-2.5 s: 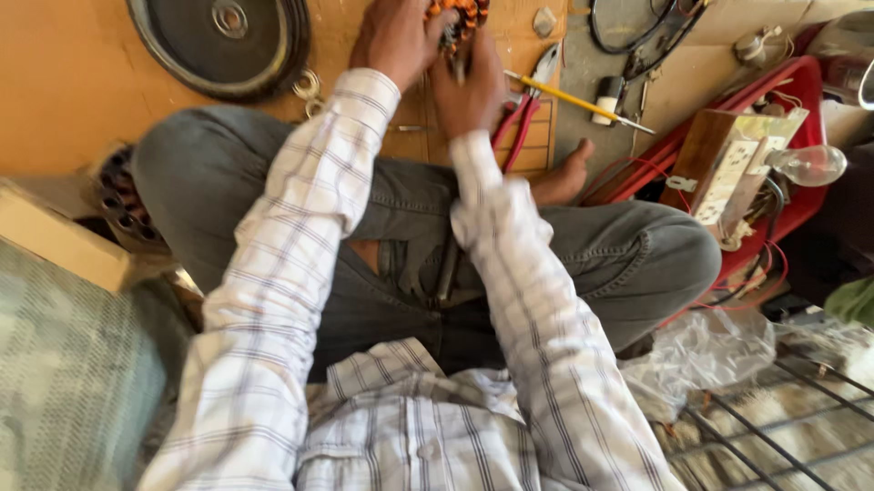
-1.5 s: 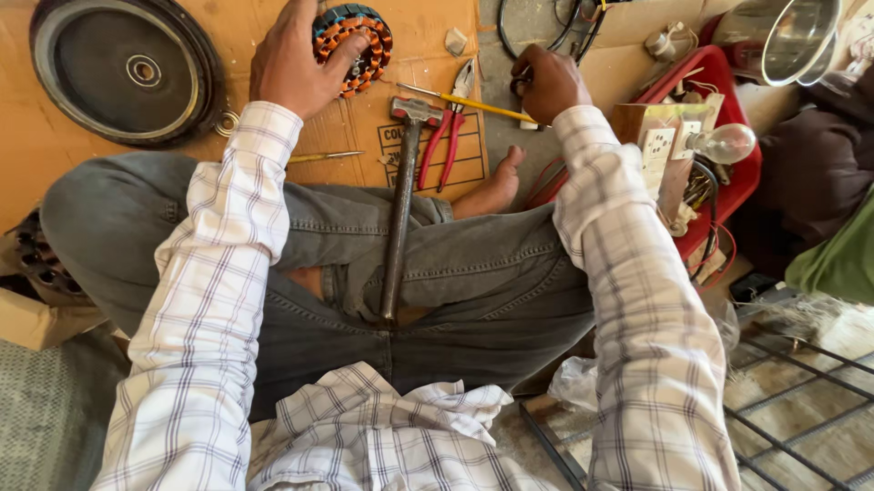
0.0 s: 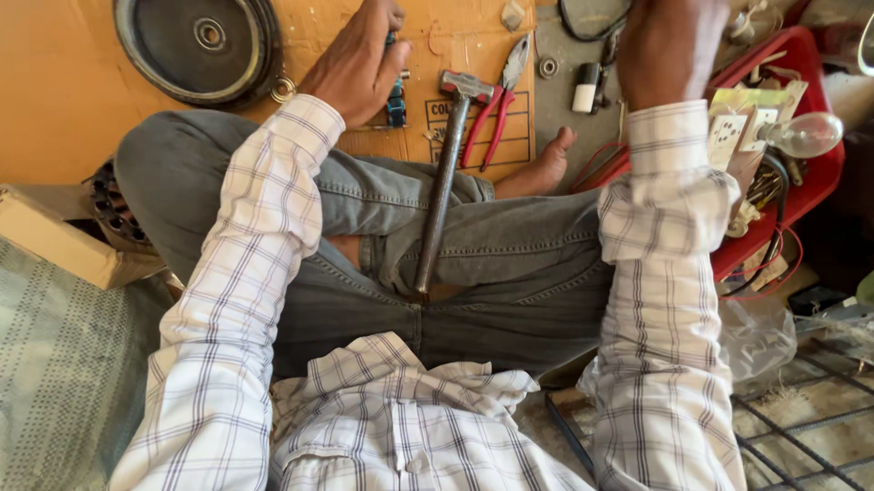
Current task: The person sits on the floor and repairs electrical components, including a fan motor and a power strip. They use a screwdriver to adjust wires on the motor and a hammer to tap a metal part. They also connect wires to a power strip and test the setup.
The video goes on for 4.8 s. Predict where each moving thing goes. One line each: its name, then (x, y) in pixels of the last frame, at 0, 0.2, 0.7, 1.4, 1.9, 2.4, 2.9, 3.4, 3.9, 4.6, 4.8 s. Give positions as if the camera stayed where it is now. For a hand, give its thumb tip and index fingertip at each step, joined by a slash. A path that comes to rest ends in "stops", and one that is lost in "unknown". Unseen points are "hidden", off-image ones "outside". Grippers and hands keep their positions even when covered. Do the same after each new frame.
fan motor stator with copper windings: (392, 79) (404, 88) (427, 109) (426, 118) (424, 116) (417, 129) (408, 128) (409, 131) stops
yellow screwdriver: hidden (597, 66) (517, 83) (483, 64) (462, 52) (476, 60) (466, 61) (458, 57) (469, 64) (458, 54) (464, 64)
red-handled pliers: (498, 100) (498, 100) (498, 100) (498, 100) (510, 94) (593, 71) (683, 137) (855, 178) (650, 107) (663, 106) outside
left hand: (402, 45)/(390, 23) (416, 49)/(417, 32) (458, 94)/(461, 34) (453, 84)/(447, 64) (458, 86)/(450, 75) (454, 97)/(448, 82) (442, 102)/(433, 86) (439, 102)/(430, 90) (443, 105)/(438, 83) (440, 104)/(428, 90) (441, 105)/(424, 92)
right hand: (642, 10)/(634, 5) (626, 22)/(619, 26) (509, 44)/(513, 35) (458, 57)/(459, 46) (482, 137)/(537, 78) (559, 97)/(610, 33) (700, 176)/(726, 69) (675, 156)/(696, 81) (704, 134)/(729, 86) (678, 173)/(686, 120) (697, 168)/(692, 120)

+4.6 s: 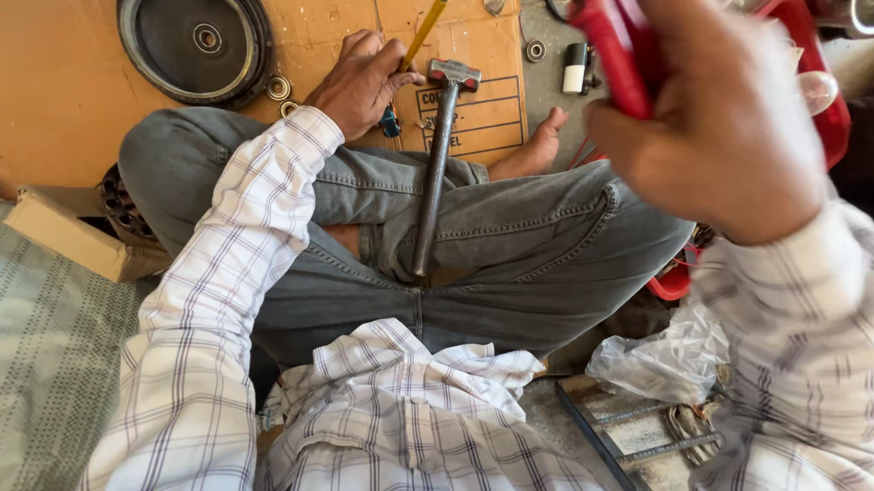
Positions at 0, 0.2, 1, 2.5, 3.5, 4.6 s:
fan motor stator with copper windings: (388, 112) (387, 115) (383, 115) (373, 58) (395, 86) (388, 100)
yellow screwdriver: (426, 27) (434, 38) (428, 31) (487, 4) (428, 16) (424, 14)
red-handled pliers: (617, 52) (823, 53) (571, 51) (597, 2) hidden outside
left hand: (415, 81)/(402, 68) (416, 83)/(398, 70) (415, 83)/(401, 65) (407, 118)/(400, 20) (426, 40)/(429, 16) (409, 53)/(403, 46)
right hand: (639, 122)/(643, 64) (650, 109)/(636, 56) (597, 138)/(590, 36) outside (567, 75)/(576, 53) (632, 23)/outside

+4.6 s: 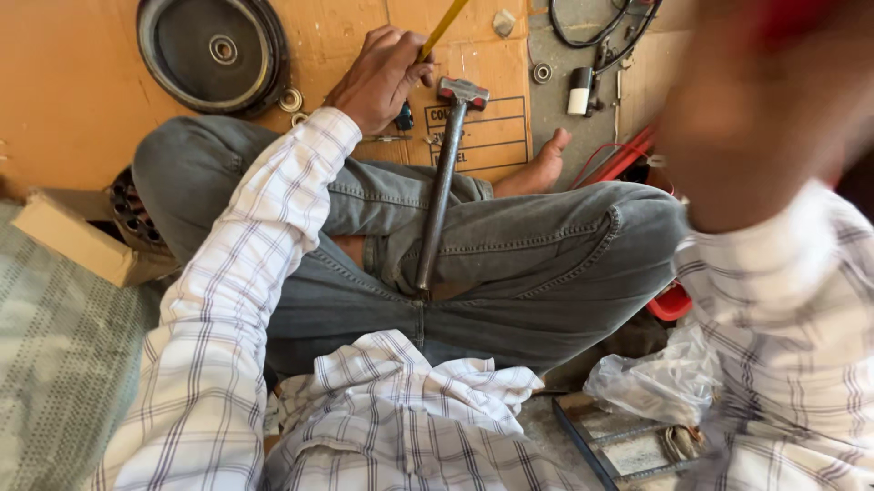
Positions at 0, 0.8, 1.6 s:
yellow screwdriver: (444, 23) (433, 19) (436, 7)
red-handled pliers: (789, 16) outside (610, 15)
right hand: (657, 49)/(650, 10) (629, 3)/outside (576, 53)/outside

